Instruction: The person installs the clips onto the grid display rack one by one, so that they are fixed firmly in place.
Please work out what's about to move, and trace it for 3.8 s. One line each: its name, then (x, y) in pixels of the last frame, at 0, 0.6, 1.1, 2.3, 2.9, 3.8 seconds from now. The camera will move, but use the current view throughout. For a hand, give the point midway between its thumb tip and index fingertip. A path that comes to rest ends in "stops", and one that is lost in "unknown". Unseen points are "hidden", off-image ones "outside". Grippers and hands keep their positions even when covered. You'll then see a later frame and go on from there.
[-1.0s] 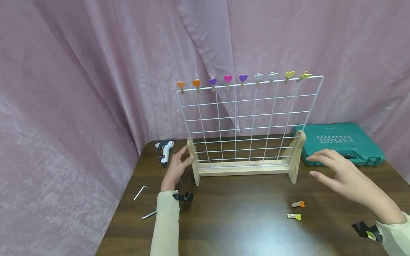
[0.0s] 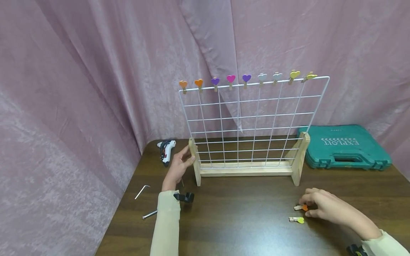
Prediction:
orange heart wooden clip: (302, 208) (304, 209) (302, 211) (313, 183) (327, 142) (339, 76)
right hand: (298, 210) (300, 206) (298, 210) (314, 185) (331, 144) (341, 76)

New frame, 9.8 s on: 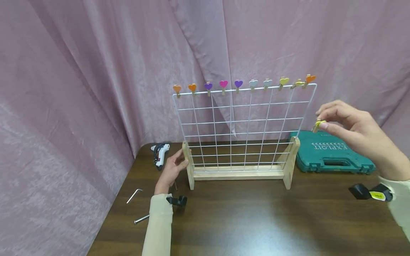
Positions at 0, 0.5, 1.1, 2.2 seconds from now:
yellow-green heart wooden clip: (318, 125) (326, 79) (319, 77) (318, 79)
right hand: (317, 124) (328, 76) (319, 73) (317, 78)

